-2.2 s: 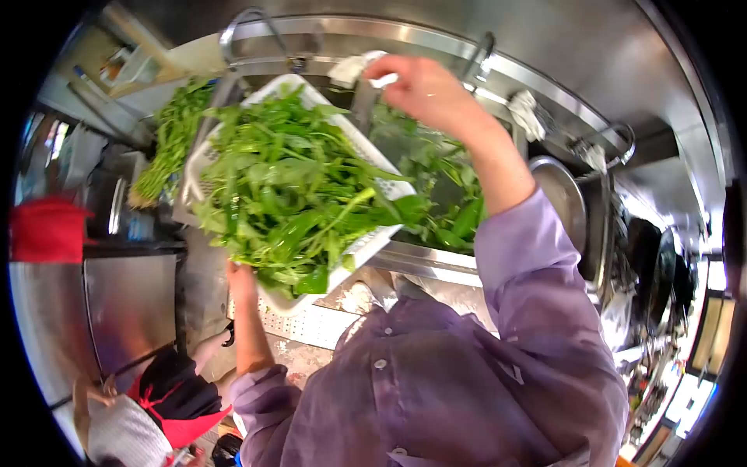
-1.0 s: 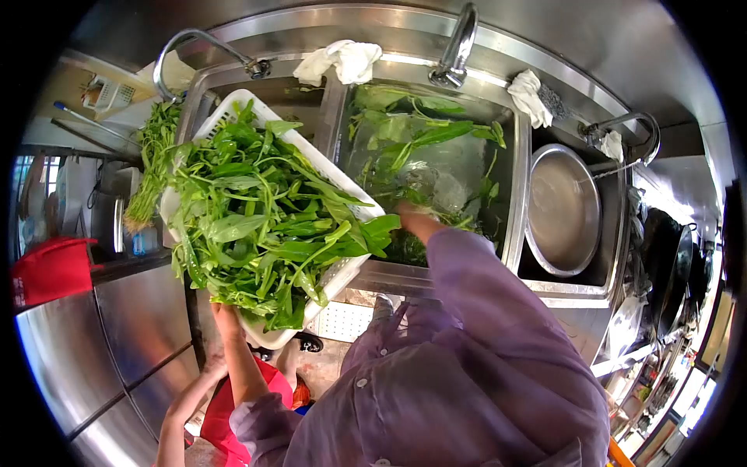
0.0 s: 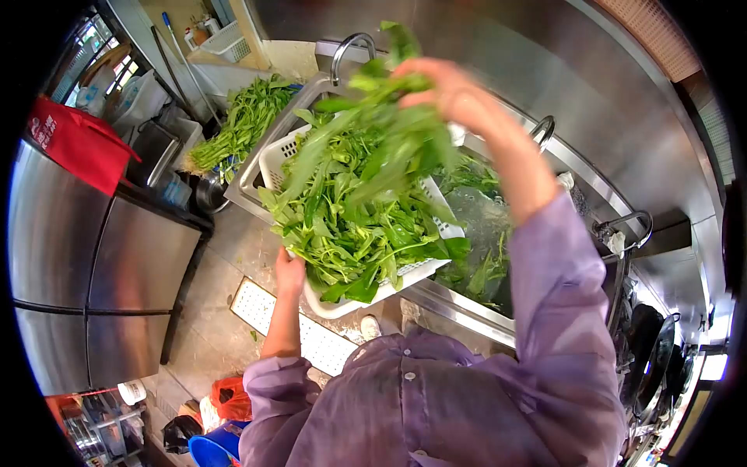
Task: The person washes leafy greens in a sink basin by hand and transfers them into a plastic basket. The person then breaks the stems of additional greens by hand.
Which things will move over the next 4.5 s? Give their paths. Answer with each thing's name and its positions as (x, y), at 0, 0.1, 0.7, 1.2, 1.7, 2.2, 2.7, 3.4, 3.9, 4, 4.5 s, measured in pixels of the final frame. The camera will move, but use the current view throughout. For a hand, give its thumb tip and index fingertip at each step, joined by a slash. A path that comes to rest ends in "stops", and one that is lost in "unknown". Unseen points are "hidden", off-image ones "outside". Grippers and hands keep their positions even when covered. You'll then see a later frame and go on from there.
bunch of loose leafy greens: (379, 128) (341, 160) (356, 208) stops
left hand: (303, 250)/(295, 237) (304, 250)/(295, 236) (295, 250)/(290, 239) (288, 254)/(281, 242) (293, 248)/(289, 239) stops
right hand: (399, 109)/(392, 84) (360, 155)/(355, 118) (483, 160)/(484, 153) (440, 169)/(447, 166) (458, 208)/(457, 196) (384, 195)/(378, 171) (523, 208)/(530, 199) (477, 246)/(482, 250) (443, 260)/(446, 256) (458, 252)/(462, 249) (515, 193)/(521, 174)

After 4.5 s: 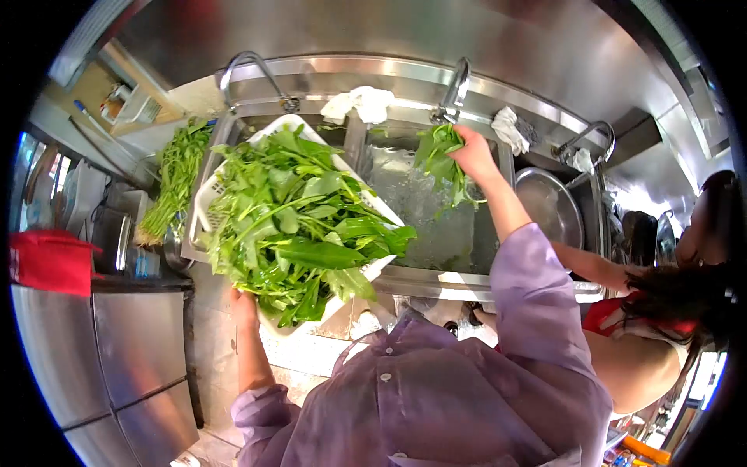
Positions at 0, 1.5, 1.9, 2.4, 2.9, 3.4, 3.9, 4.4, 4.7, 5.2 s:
right hand: (444, 150)/(445, 128) (408, 223)/(417, 220) (391, 238)/(387, 242) (428, 191)/(425, 192) (273, 212)/(269, 177) (442, 212)/(445, 214) (421, 249)/(418, 252) (413, 268)/(409, 268) (430, 216)/(428, 212) (387, 139)/(385, 136)

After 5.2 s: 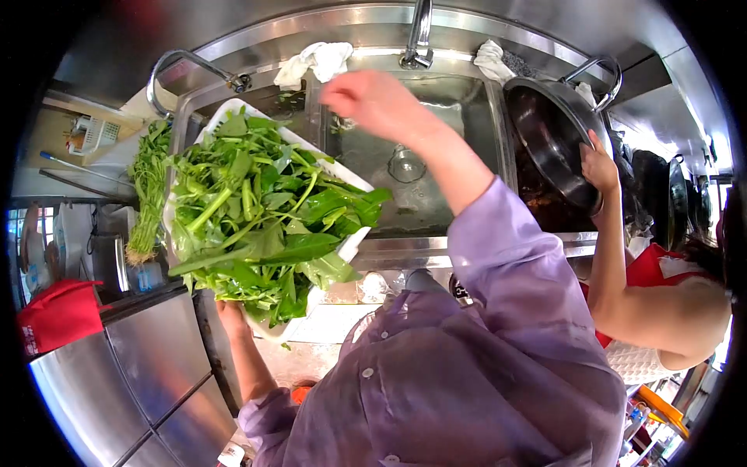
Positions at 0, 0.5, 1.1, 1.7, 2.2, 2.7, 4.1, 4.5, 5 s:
white plastic basket: (264, 216) (253, 220) (262, 214) (261, 209) (247, 228) (231, 238) (241, 234) (229, 238) (228, 238)
bunch of loose leafy greens: (264, 218) (264, 218) (264, 218) (264, 218) (254, 222) (248, 215) (265, 211) (259, 213) (265, 211)
left hand: (232, 288)/(225, 279) (226, 290)/(227, 281) (228, 291)/(227, 283) (233, 292)/(228, 283) (236, 289)/(225, 280) (233, 291)/(223, 284) (245, 292)/(237, 288) stops
right hand: (331, 108)/(330, 104) (394, 230)/(393, 227) (336, 142)/(339, 136) (320, 104)/(321, 85) (217, 233)/(174, 184) (168, 216)/(149, 187) (201, 248)/(192, 208) (160, 245)/(143, 234) (160, 242)/(168, 226)

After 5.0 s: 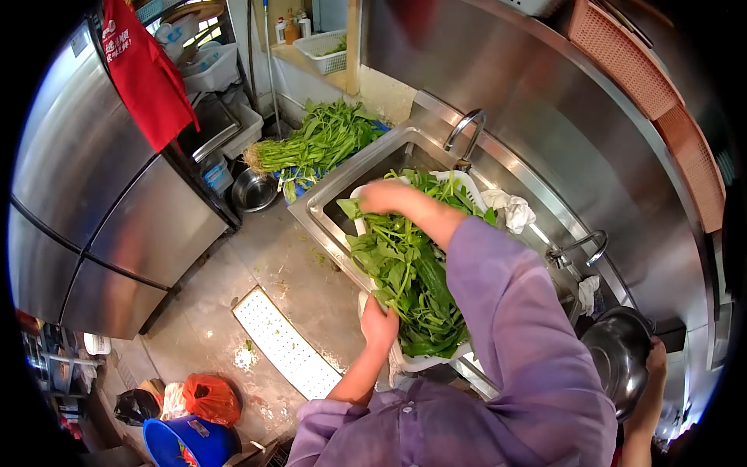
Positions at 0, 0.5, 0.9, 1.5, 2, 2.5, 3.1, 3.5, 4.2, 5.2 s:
white plastic basket: (423, 264) (424, 265) (427, 264) (441, 270) (433, 271) (434, 269) (435, 273) (437, 274) (436, 274) (412, 276)
bunch of loose leafy greens: (414, 264) (417, 265) (417, 265) (429, 268) (411, 262) (414, 260) (415, 265) (416, 264) (416, 264) (387, 265)
left hand: (391, 306)/(380, 292) (391, 307)/(380, 293) (391, 306)/(381, 294) (385, 306)/(379, 292) (378, 298)/(374, 282) (378, 298)/(375, 286) (378, 300)/(373, 285) (379, 298)/(376, 284) (380, 298)/(377, 282) (344, 307)/(337, 288)
right hand: (364, 203)/(375, 200) (398, 211)/(396, 210) (378, 243)/(377, 238) (487, 206)/(484, 199) (492, 300)/(499, 296) (487, 308)/(490, 307) (493, 303)/(497, 291) (444, 342)/(446, 340) (441, 355)/(443, 345) (484, 292)/(483, 279)

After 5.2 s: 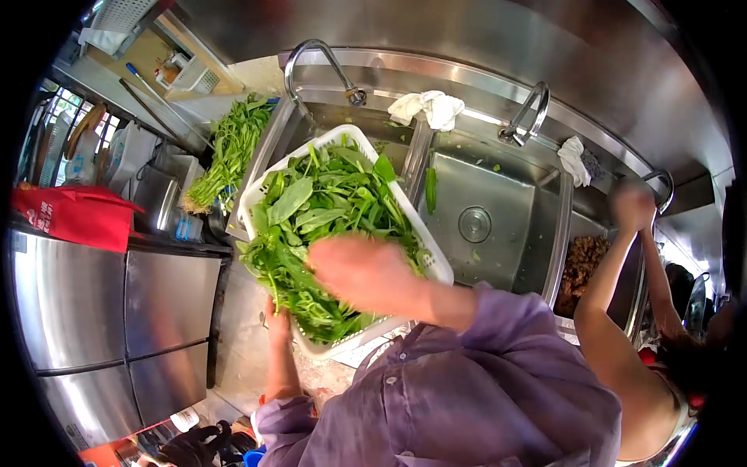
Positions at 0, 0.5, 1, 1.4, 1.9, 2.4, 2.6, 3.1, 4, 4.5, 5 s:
white plastic basket: (340, 241) (335, 241) (327, 249) (314, 253) (301, 256) (333, 233) (344, 229) (414, 225) (457, 213) (466, 216) (464, 213)
bunch of loose leafy greens: (333, 231) (331, 241) (323, 250) (312, 248) (299, 257) (330, 233) (342, 229) (412, 225) (456, 210) (466, 214) (464, 213)
left hand: (284, 305)/(275, 289) (274, 303)/(265, 290) (276, 298)/(271, 284) (282, 294)/(271, 279) (282, 307)/(278, 283) (273, 275)/(272, 269) (274, 266)/(275, 262) (332, 224)/(335, 220) (383, 203)/(384, 200) (410, 197)/(403, 193) (401, 198)/(400, 203)
right hand: (336, 269)/(328, 254) (446, 223)/(448, 221) (333, 224)/(332, 203) (285, 296)/(266, 280) (345, 248)/(339, 225) (422, 243)/(424, 236) (430, 250)/(433, 243) (478, 288)/(482, 284) (522, 274)/(522, 273) (526, 272)/(525, 273) (525, 264)/(526, 274)

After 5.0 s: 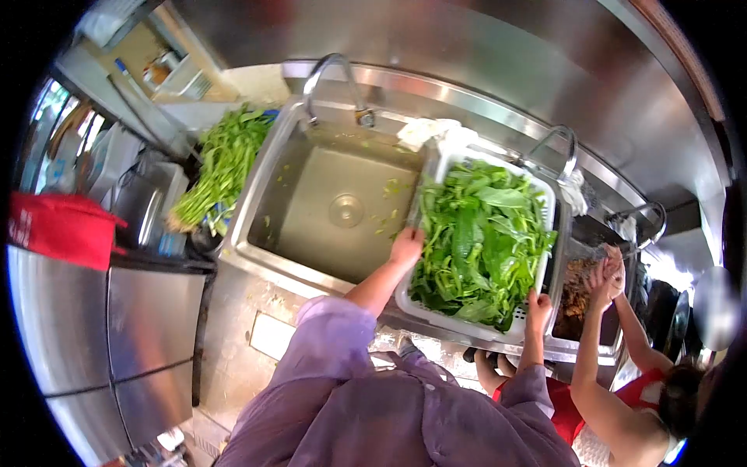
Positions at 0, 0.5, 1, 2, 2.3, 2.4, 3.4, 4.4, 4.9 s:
white plastic basket: (479, 243) (477, 238) (442, 209) (439, 206) (443, 211) (446, 214) (483, 274) (516, 258) (493, 259)
bunch of loose leafy greens: (479, 243) (478, 235) (442, 206) (439, 206) (443, 210) (446, 211) (483, 275) (516, 257) (496, 259)
left hand: (420, 227)/(417, 232) (408, 209)/(404, 218) (371, 174)/(372, 184) (338, 209)/(348, 222) (354, 217)/(355, 220) (354, 215)/(354, 217) (395, 233)/(380, 231) (487, 191)/(481, 178) (402, 203)/(397, 192)
right hand: (532, 290)/(532, 299) (527, 292)/(528, 302) (504, 257)/(506, 264) (510, 250)/(500, 251) (512, 246)/(506, 252) (511, 243)/(507, 251) (510, 320)/(504, 330) (486, 325)/(484, 328) (445, 340)/(439, 347)

